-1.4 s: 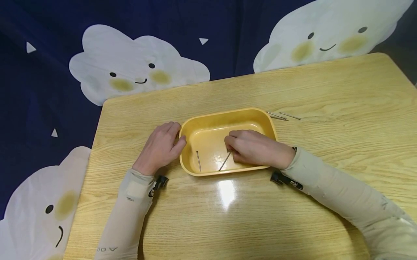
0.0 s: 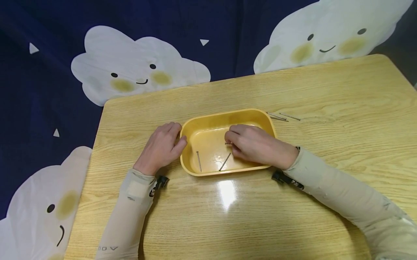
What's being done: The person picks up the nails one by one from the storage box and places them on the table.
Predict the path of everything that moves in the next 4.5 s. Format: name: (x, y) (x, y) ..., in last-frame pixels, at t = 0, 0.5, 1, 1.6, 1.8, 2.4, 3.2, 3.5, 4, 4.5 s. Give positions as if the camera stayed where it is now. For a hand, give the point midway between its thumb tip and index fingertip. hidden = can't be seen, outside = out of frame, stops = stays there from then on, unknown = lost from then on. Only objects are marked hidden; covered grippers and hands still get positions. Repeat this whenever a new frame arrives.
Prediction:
thin metal nail: (231, 144) (232, 141) (236, 137) (241, 132) (243, 130) (250, 124) (256, 119) (257, 117) (261, 113) (266, 108)
right hand: (234, 144) (235, 142) (239, 138) (244, 132) (246, 130) (251, 124) (258, 119) (259, 117) (263, 113) (268, 109)

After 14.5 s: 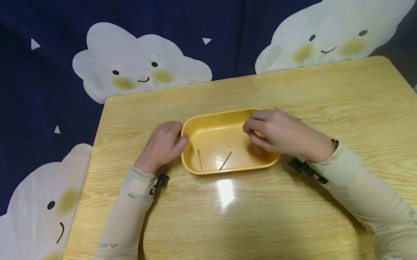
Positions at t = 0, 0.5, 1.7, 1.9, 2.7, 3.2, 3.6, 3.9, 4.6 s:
right hand: (250, 133) (243, 141) (237, 147) (236, 148) (232, 152) (229, 153) (228, 157) (227, 156) (229, 160)

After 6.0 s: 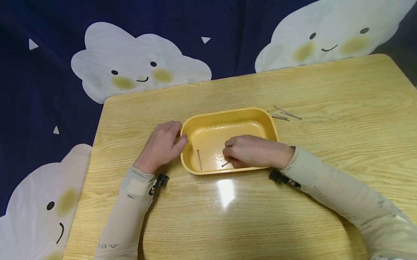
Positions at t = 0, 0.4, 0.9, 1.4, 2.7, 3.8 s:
thin metal nail: (230, 162) (230, 162) (228, 159) (228, 157) (233, 146) (240, 135)
right hand: (236, 159) (235, 159) (232, 157) (232, 156) (238, 145) (246, 135)

